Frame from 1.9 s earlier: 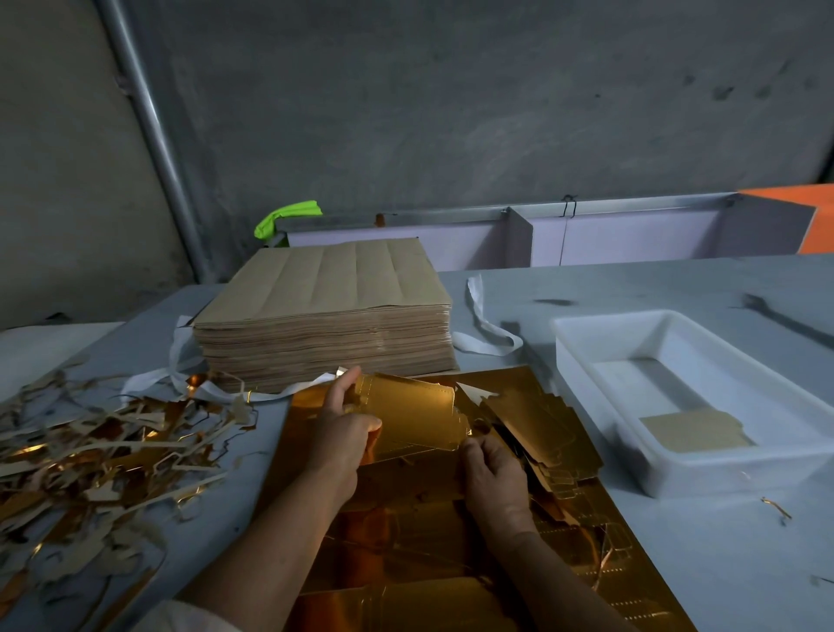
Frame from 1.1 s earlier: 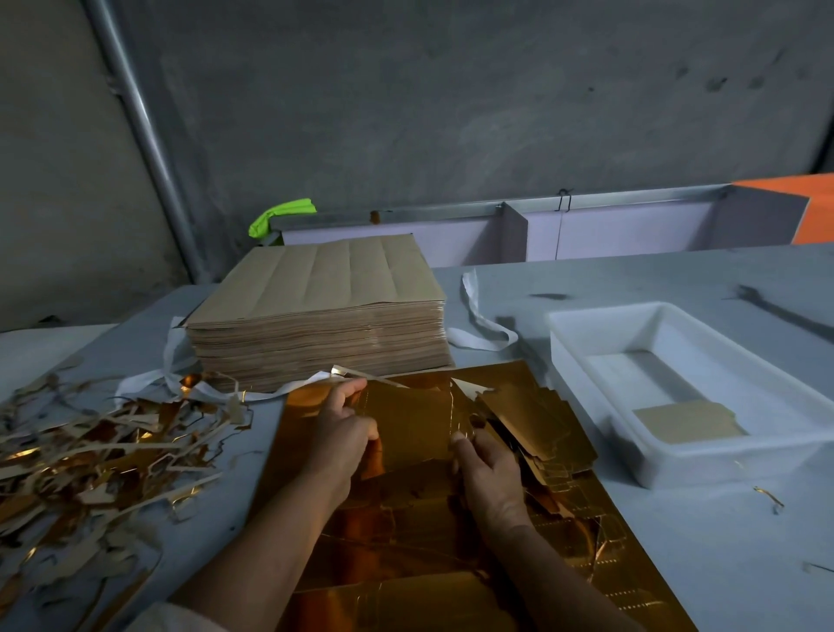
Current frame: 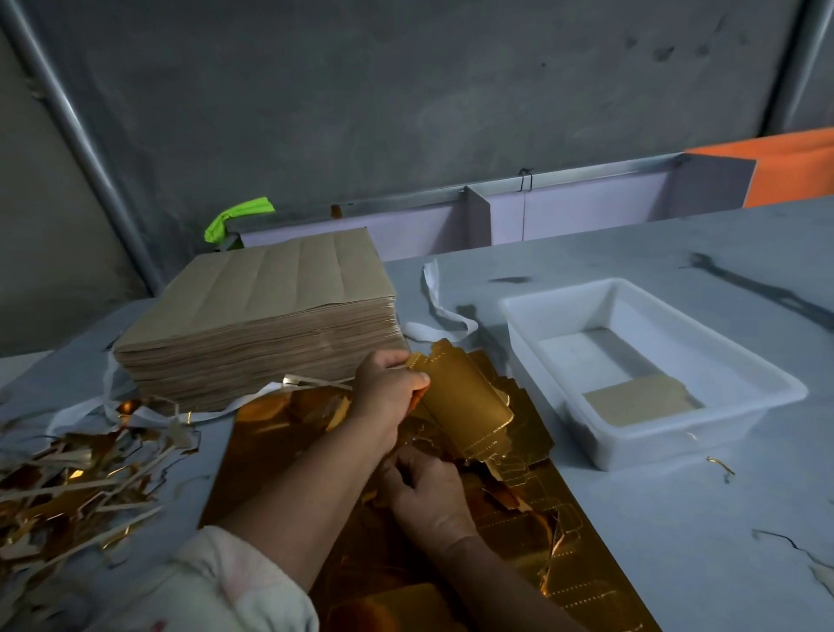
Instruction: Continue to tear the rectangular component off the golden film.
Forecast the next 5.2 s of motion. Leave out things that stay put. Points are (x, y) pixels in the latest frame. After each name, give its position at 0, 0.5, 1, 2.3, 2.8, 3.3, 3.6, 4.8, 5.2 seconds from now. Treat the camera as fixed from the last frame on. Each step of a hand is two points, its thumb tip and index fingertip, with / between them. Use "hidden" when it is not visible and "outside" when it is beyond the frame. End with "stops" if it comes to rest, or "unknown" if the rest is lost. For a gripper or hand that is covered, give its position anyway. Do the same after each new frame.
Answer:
golden die-cut card: (461, 397) (511, 429) (508, 427) (508, 427) hidden hidden hidden hidden hidden
golden film offcut strips: (319, 384) (319, 384) (319, 384) (341, 403) (336, 404) (323, 403) (325, 404) (334, 387) (373, 410)
left hand: (425, 378)/(412, 353) (478, 386)/(468, 365) (446, 371)/(448, 357) (324, 429)/(321, 412) (335, 449)/(331, 424) (335, 451)/(327, 429) (338, 450)/(326, 425) (385, 403)/(360, 396) (373, 408)/(377, 403)

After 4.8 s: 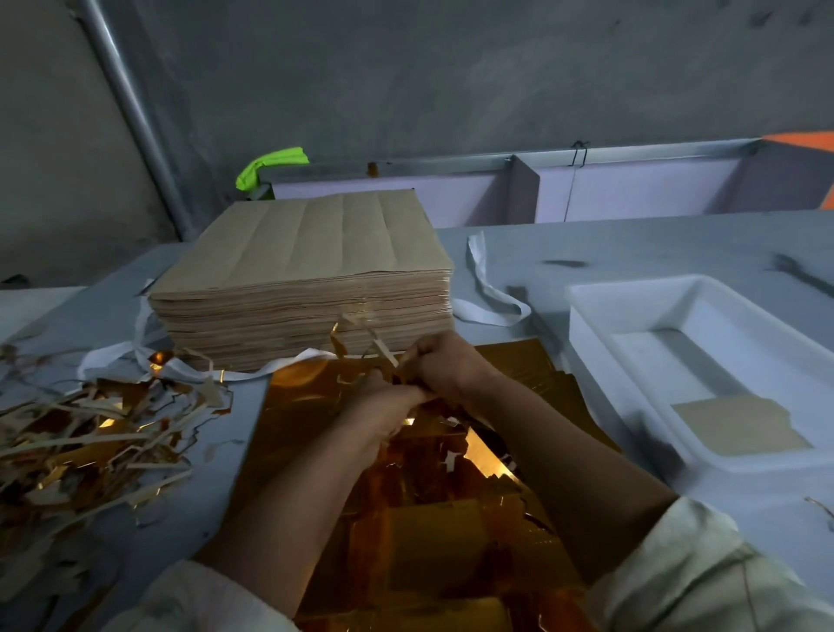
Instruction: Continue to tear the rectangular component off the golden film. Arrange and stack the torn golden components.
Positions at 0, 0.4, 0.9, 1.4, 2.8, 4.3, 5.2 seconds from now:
golden film offcut strips: (391, 367) (431, 398) (424, 407) (378, 390) (380, 388) (313, 434) (181, 403)
left hand: (438, 389)/(408, 376) (423, 391)/(428, 387) (398, 380)/(405, 379) (321, 340)/(320, 345) (413, 371)/(427, 370) (321, 471)/(331, 400) (137, 430)/(132, 427)
right hand: (402, 365)/(399, 372) (457, 358)/(452, 355) (492, 426)/(508, 372) (489, 412)/(516, 375) (374, 373)/(376, 356) (340, 449)/(340, 453) (377, 426)/(378, 416)

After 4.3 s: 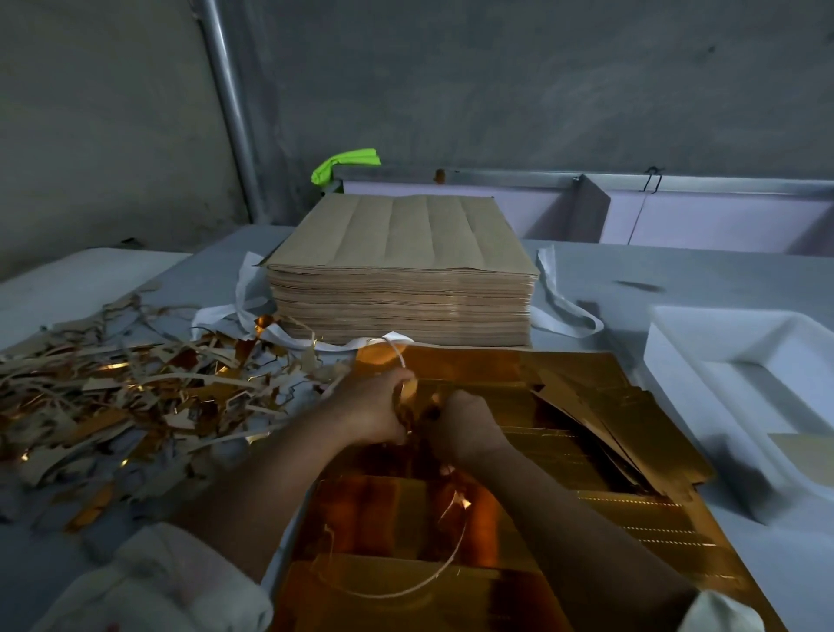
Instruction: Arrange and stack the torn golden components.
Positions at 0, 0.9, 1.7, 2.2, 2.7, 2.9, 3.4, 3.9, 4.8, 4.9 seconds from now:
stack of golden die-cut cards: (629, 435) (629, 435) (629, 435) (629, 435) (629, 435) (629, 435) (629, 435) (652, 407) (656, 392) (657, 393)
golden film offcut strips: (408, 404) (285, 362) (290, 368) (242, 364) (242, 367) (242, 367) (242, 367) hidden hidden hidden
left hand: (406, 440)/(417, 379) (248, 379)/(244, 376) (388, 414)/(377, 379) (295, 397)/(282, 378) (366, 378)/(362, 379) (377, 380)/(364, 381) (461, 377)/(456, 375) (585, 429)/(584, 430) (630, 428)/(619, 421) (626, 431)/(621, 423)
right hand: (424, 423)/(423, 427) (458, 408)/(457, 400) (462, 413)/(456, 408) (462, 411)/(456, 409) (463, 413)/(456, 409) (464, 415)/(456, 410) (498, 403)/(486, 398) (628, 416)/(644, 391) (631, 418)/(639, 405) (633, 419)/(640, 403)

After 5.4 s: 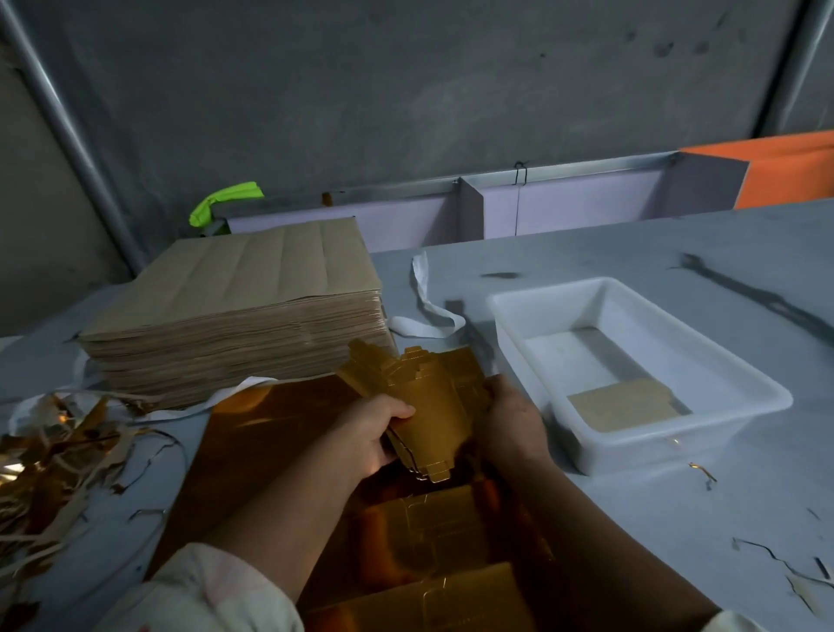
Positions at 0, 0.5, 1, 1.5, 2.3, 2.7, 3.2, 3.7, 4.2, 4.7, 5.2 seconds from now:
stack of golden die-cut cards: (425, 405) (360, 434) (363, 446) (365, 448) (367, 449) (366, 447) (370, 455) (376, 446) (383, 437) (353, 394) (371, 414)
left hand: (419, 415)/(407, 406) (362, 435)/(354, 435) (364, 450)/(346, 437) (349, 422)/(329, 422) (322, 404)/(318, 413) (312, 402)/(309, 422) (246, 404)/(253, 413) (347, 416)/(329, 417) (367, 447)/(329, 403) (353, 410)/(339, 402) (369, 436)/(362, 427)
right hand: (491, 406)/(484, 382) (419, 394)/(410, 387) (392, 431)/(403, 395) (396, 433)/(407, 390) (388, 435)/(417, 385) (392, 433)/(415, 385) (397, 430)/(413, 388) (405, 425)/(426, 385) (410, 421)/(428, 381) (392, 419)/(407, 387) (376, 429)/(381, 393)

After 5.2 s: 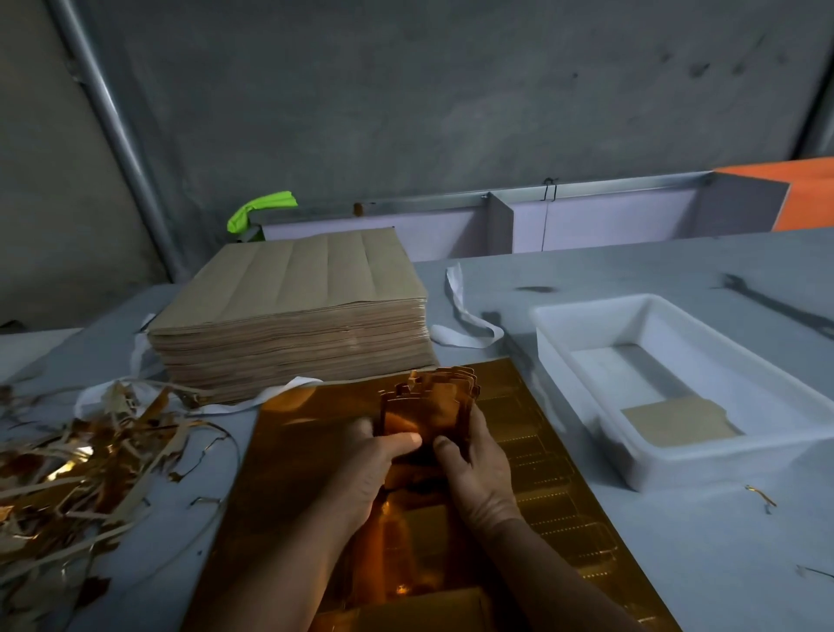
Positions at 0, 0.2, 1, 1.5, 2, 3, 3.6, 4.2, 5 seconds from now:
stack of golden die-cut cards: (427, 417) (430, 418) (414, 420) (398, 412) (405, 422) (406, 439) (428, 438) (405, 414) (411, 423)
left hand: (422, 439)/(415, 430) (426, 445)/(417, 429) (426, 446)/(415, 441) (420, 429)/(414, 421) (373, 422)/(367, 393) (371, 447)/(360, 410) (416, 424)/(430, 409) (394, 410)/(391, 393) (397, 411)/(393, 404)
right hand: (435, 431)/(438, 397) (434, 439)/(440, 394) (430, 449)/(429, 432) (433, 441)/(427, 439) (445, 431)/(440, 431) (448, 448)/(444, 435) (449, 447)/(448, 412) (449, 441)/(460, 399) (443, 419)/(430, 422)

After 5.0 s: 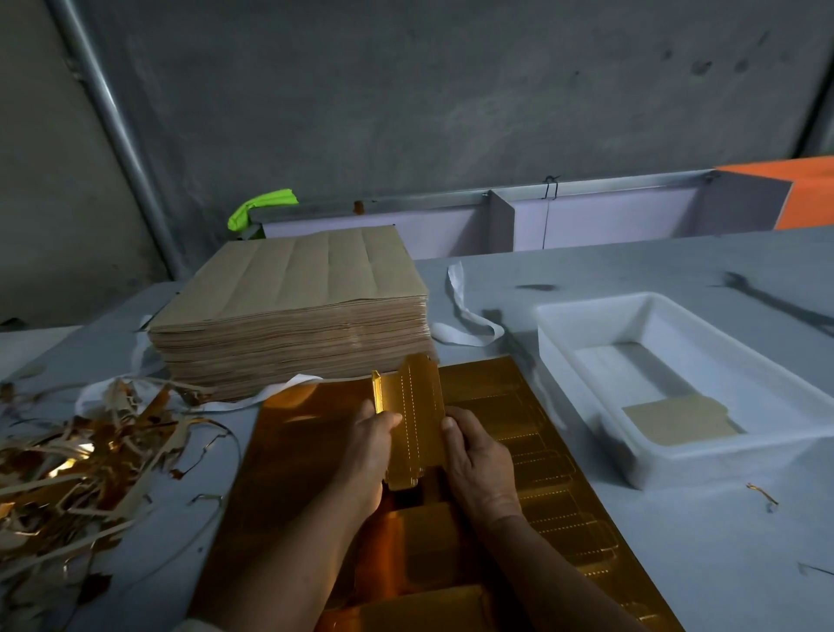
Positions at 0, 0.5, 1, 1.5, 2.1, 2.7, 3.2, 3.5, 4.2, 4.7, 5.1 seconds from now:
stack of golden die-cut cards: (412, 421) (421, 434) (423, 431) (422, 430) (426, 428) (423, 431) (432, 427) (437, 430) (436, 430) (428, 436) (418, 436)
left hand: (398, 409)/(394, 402) (413, 434)/(412, 424) (393, 400)/(404, 394) (394, 402)/(400, 390) (395, 419)/(408, 411) (393, 427)/(386, 382) (386, 436)/(405, 418) (391, 435)/(409, 421) (389, 441)/(407, 418) (394, 437)/(356, 379) (395, 436)/(366, 386)
right hand: (444, 417)/(431, 420) (456, 417)/(441, 429) (463, 417)/(448, 432) (461, 416)/(445, 434) (466, 413)/(450, 432) (467, 411)/(451, 426) (472, 414)/(462, 420) (476, 414)/(470, 419) (481, 417)/(474, 424) (476, 424)/(470, 434) (461, 427)/(457, 441)

